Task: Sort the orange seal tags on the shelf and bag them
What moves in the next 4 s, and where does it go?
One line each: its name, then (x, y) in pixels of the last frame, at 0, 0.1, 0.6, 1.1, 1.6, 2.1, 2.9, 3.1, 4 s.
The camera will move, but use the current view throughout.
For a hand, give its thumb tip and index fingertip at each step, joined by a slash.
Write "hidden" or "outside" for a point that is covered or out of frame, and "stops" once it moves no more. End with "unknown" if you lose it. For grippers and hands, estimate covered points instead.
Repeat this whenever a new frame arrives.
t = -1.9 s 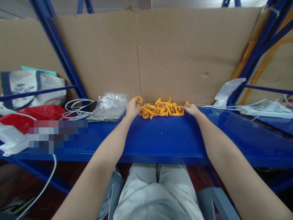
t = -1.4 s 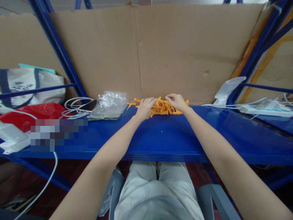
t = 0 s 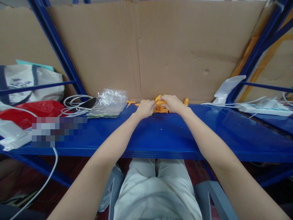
orange bell-shaped cap: (161, 103) (161, 102) (187, 95) (191, 105) (188, 103) (190, 102) stops
orange T-shaped handle: (156, 104) (156, 103) (150, 104) (150, 105) (150, 105) (149, 100) (130, 97) (132, 95) (132, 102)
left hand: (154, 105)/(154, 107) (155, 105)/(154, 106) (151, 104)/(150, 105) (152, 104)/(151, 106) (152, 104)/(152, 106) (150, 101)/(151, 100) (133, 100)/(135, 97) (134, 101)/(135, 98) (132, 110)/(134, 109)
right hand: (162, 104)/(159, 102) (163, 102)/(159, 102) (186, 97)/(186, 94) (193, 106)/(193, 105) (188, 107)/(185, 107) (190, 109)/(189, 106) (187, 106)/(188, 106) stops

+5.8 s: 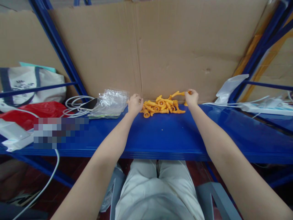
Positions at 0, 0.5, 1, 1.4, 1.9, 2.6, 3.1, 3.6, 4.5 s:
orange bell-shaped cap: (188, 93) (165, 93) (163, 101) (163, 101) (161, 103) (161, 105) (160, 107) (160, 105) (160, 103)
orange T-shaped handle: (175, 94) (156, 97) (154, 102) (146, 99) (149, 99) (154, 106) stops
left hand: (141, 99)/(142, 100) (153, 101)/(154, 97) (152, 105)/(155, 103) (150, 104)/(153, 103) (154, 105)/(158, 105) (154, 108)/(154, 111) (156, 110)/(156, 111) (156, 107)/(156, 107) (161, 106)/(158, 110)
right hand: (186, 92)/(187, 90) (161, 91)/(161, 89) (155, 103)/(160, 108) (154, 103)/(155, 104) (155, 105)/(164, 109) (154, 108)/(159, 107) (156, 109)/(158, 110) (159, 107)/(158, 104) (162, 102)/(157, 102)

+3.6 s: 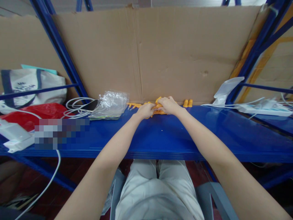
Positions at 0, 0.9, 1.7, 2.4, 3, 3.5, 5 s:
orange bell-shaped cap: (159, 106) (159, 104) (160, 105) (160, 104) (165, 98) (189, 97) (186, 105)
orange T-shaped handle: (153, 108) (153, 107) (153, 105) (154, 106) (152, 105) (151, 105) (140, 98)
left hand: (156, 109)/(156, 109) (160, 107)/(158, 111) (154, 106)/(153, 109) (155, 107)/(155, 108) (155, 104)/(154, 109) (156, 108)/(153, 112) (142, 102)/(145, 100)
right hand: (158, 108)/(158, 105) (161, 104)/(156, 103) (160, 108)/(157, 106) (162, 105)/(157, 104) (168, 100)/(161, 97) (186, 100)/(187, 100) (188, 110)/(185, 109)

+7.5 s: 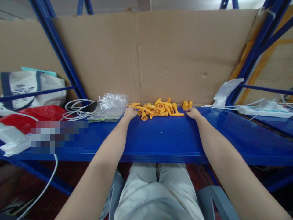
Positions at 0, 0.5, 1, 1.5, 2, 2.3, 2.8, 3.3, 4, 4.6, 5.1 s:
orange bell-shaped cap: (140, 112) (142, 112) (139, 104) (144, 105) (146, 98) (160, 97) (158, 104) (159, 105) (158, 106) (158, 105) (171, 99)
orange T-shaped handle: hidden hidden (146, 105) (152, 105) (154, 93) (158, 87) (145, 101) (153, 106) stops
left hand: (135, 111)/(137, 112) (139, 112)/(143, 110) (136, 104)/(139, 102) (141, 104)/(144, 103) (143, 97)/(146, 95) (157, 103)/(161, 101) (152, 106)/(155, 104) (154, 107)/(155, 108) (155, 108)/(155, 110) (155, 108)/(153, 111) (154, 108)/(151, 111)

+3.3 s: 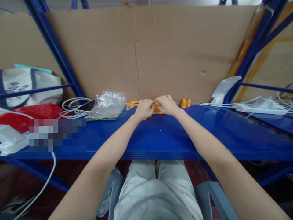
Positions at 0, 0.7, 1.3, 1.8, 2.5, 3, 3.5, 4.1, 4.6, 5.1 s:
orange bell-shaped cap: (157, 103) (157, 104) (157, 103) (169, 97) (193, 106) (191, 106) (190, 104) stops
orange T-shaped handle: (152, 104) (151, 106) (151, 104) (150, 104) (145, 100) (135, 97) (134, 100) (133, 104) stops
left hand: (153, 106)/(153, 106) (154, 106)/(153, 108) (154, 106)/(152, 109) (152, 106)/(149, 109) (144, 102)/(147, 100) (137, 99)/(138, 98) (137, 105)/(137, 101) (136, 109)/(138, 110) (137, 111)/(136, 109) (138, 108)/(138, 108)
right hand: (158, 105)/(154, 103) (158, 104)/(154, 104) (156, 107)/(154, 106) (169, 99)/(168, 96) (192, 104)/(194, 104) (191, 106)/(192, 104) (189, 108)/(188, 105) (186, 110)/(184, 108) stops

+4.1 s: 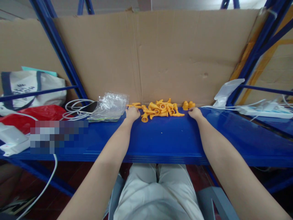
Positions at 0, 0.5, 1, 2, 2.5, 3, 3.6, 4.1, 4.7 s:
orange bell-shaped cap: (145, 119) (145, 119) (145, 119) (144, 107) (140, 102) (154, 106) (158, 106) (158, 105) (160, 104)
orange T-shaped handle: (147, 112) (147, 112) (147, 112) (148, 104) (142, 96) (148, 98) (151, 106) stops
left hand: (137, 111)/(139, 112) (138, 113)/(138, 111) (139, 109)/(140, 110) (143, 109)/(146, 104) (144, 97)/(144, 101) (152, 97)/(151, 96) (152, 109)/(152, 104) (152, 109)/(151, 104) (154, 108)/(153, 107)
right hand: (188, 112)/(186, 111) (188, 112)/(186, 111) (188, 112)/(185, 111) (188, 111)/(186, 110) (179, 102)/(175, 101) (155, 106)/(154, 104) (160, 107)/(157, 106) (160, 106)/(158, 105) (163, 102)/(158, 102)

